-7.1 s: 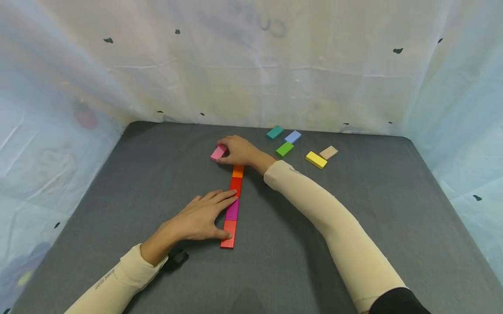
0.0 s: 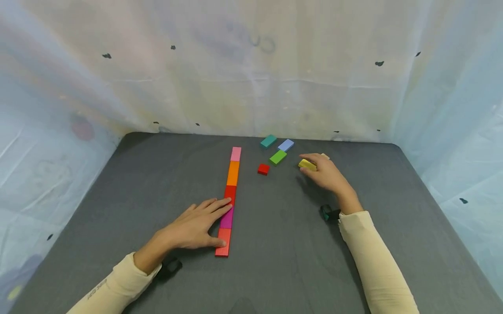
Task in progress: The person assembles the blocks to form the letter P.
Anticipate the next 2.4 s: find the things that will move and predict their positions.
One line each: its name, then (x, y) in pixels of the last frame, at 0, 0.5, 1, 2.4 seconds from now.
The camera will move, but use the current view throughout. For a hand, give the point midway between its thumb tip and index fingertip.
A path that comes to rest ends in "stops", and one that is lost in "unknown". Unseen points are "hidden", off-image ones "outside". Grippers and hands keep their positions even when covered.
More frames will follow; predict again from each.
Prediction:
yellow block: (308, 166) (309, 167) (308, 166) (297, 158)

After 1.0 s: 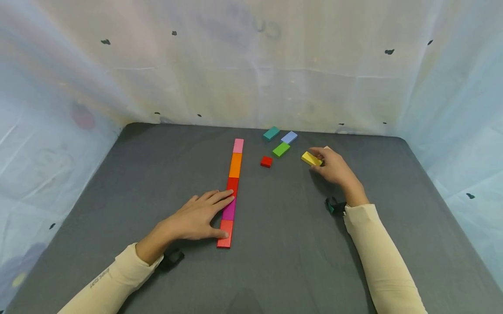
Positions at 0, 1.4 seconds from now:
yellow block: (312, 160) (301, 151)
right hand: (308, 159) (298, 152)

